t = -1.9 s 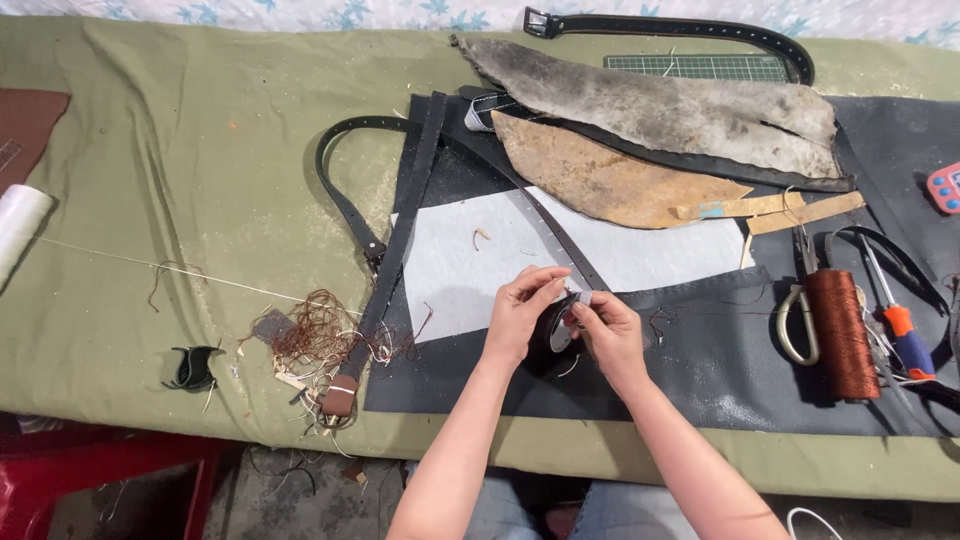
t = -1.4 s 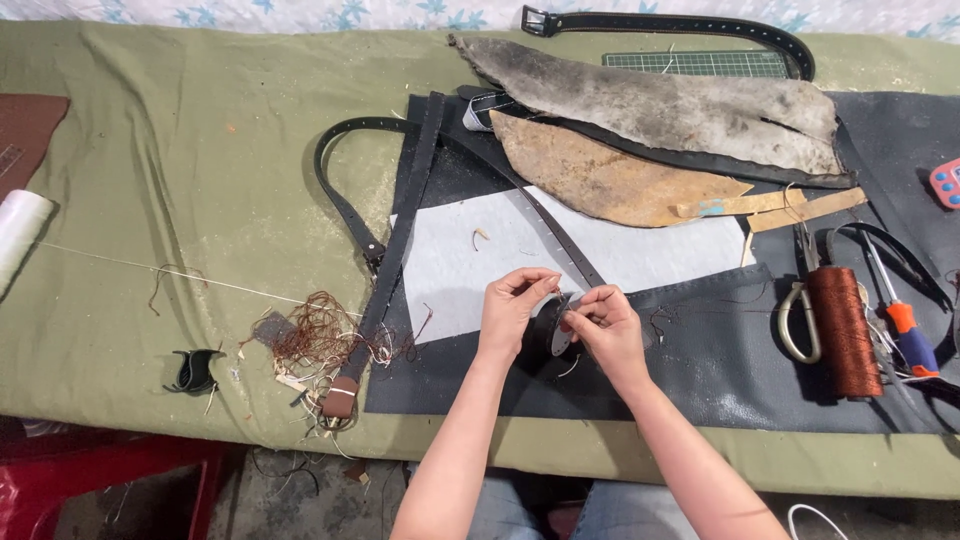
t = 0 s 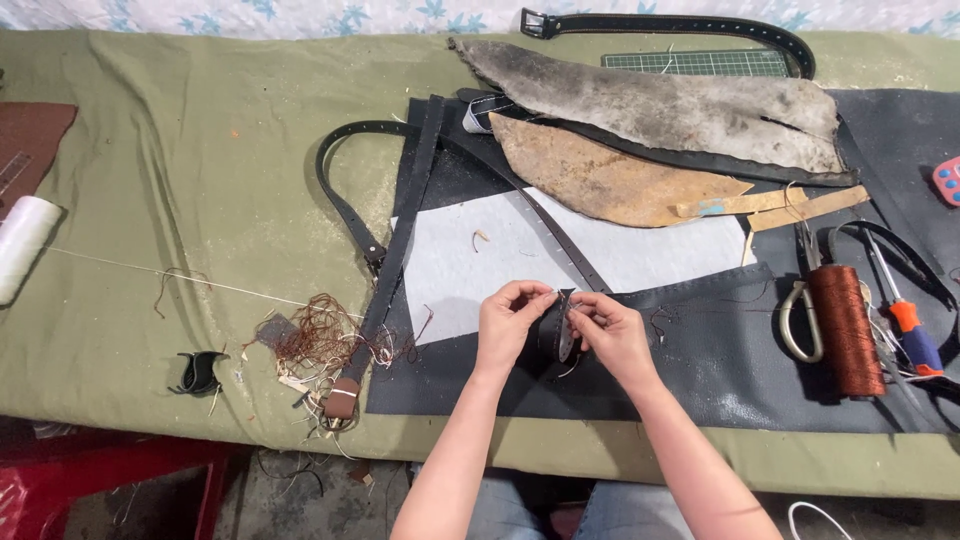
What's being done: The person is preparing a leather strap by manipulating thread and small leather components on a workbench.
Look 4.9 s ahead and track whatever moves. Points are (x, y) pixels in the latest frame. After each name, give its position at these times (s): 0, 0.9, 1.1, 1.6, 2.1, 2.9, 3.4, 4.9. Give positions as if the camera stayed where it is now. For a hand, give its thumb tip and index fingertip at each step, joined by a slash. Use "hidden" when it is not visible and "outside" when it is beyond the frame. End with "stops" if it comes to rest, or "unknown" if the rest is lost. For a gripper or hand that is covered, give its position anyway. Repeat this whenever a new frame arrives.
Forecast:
awl with wooden handle: hidden hidden hidden hidden hidden (564, 313) (568, 318) (578, 339)
left hand: (558, 296)/(552, 289) (559, 292)/(555, 293) (557, 291)/(553, 291) (556, 292)/(552, 289) (559, 299)/(550, 279) (540, 287)/(541, 288) stops
right hand: (570, 315)/(570, 300) (572, 313)/(569, 299) (570, 312)/(567, 299) (571, 309)/(565, 296) (573, 310)/(565, 292) (564, 317)/(552, 295) (566, 319)/(555, 290) (566, 319)/(556, 286)

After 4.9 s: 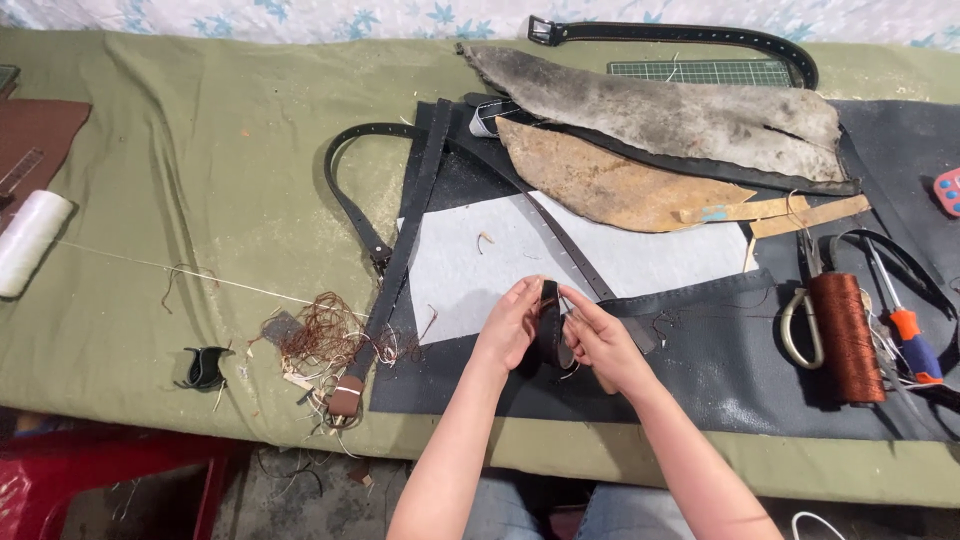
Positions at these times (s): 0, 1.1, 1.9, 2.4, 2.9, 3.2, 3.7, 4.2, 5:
awl with wooden handle: (582, 339) (586, 341) (593, 357) (592, 353) (579, 321) (595, 325) (622, 332) (653, 340) (658, 342)
left hand: (542, 282)/(545, 284) (550, 294)/(550, 294) (553, 297)/(553, 300) (552, 293)/(550, 298) (555, 293)/(551, 298) (557, 295)/(552, 301) (553, 294)/(550, 300) (556, 296)/(552, 301) (561, 298)/(560, 300)
right hand: (571, 319)/(561, 287) (573, 318)/(566, 288) (570, 321)/(564, 283) (575, 314)/(566, 298) (574, 314)/(569, 310) (576, 311)/(573, 305) (577, 315)/(568, 306) (574, 309)/(576, 294) (596, 291)/(591, 290)

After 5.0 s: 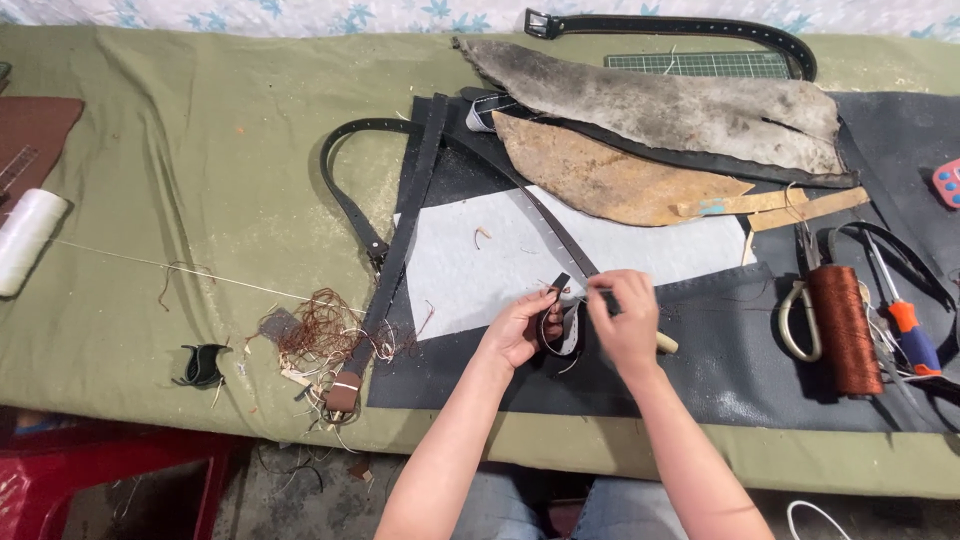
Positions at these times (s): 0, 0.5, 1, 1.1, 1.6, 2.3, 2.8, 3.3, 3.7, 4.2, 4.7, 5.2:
short black leather strap with grey underside: (561, 322) (565, 319) (567, 322) (568, 322) (567, 317) (563, 315) (546, 317) (599, 282) (594, 273) stops
awl with wooden handle: (655, 337) (660, 342) (664, 342) (668, 344) (668, 345) hidden hidden hidden hidden (572, 307) (594, 322) (591, 321)
left hand: (558, 294)/(557, 296) (561, 297)/(558, 302) (570, 305)/(568, 307) (577, 309)/(572, 311) (571, 300)/(569, 295) (555, 290)/(555, 285) (530, 273)/(526, 268) (546, 283)/(535, 265) (545, 288)/(537, 262) (549, 289)/(525, 253) (553, 288)/(547, 278) (549, 284)/(545, 278)
right hand: (594, 287)/(588, 286) (591, 286)/(591, 290) (596, 281)/(589, 289) (606, 276)/(596, 283) (605, 280)/(600, 263) (584, 326)/(595, 300) (555, 349)/(558, 298) (655, 274)/(665, 275) (613, 290)/(593, 270) (567, 304)/(554, 268) (571, 299)/(560, 277) (571, 304)/(558, 285)

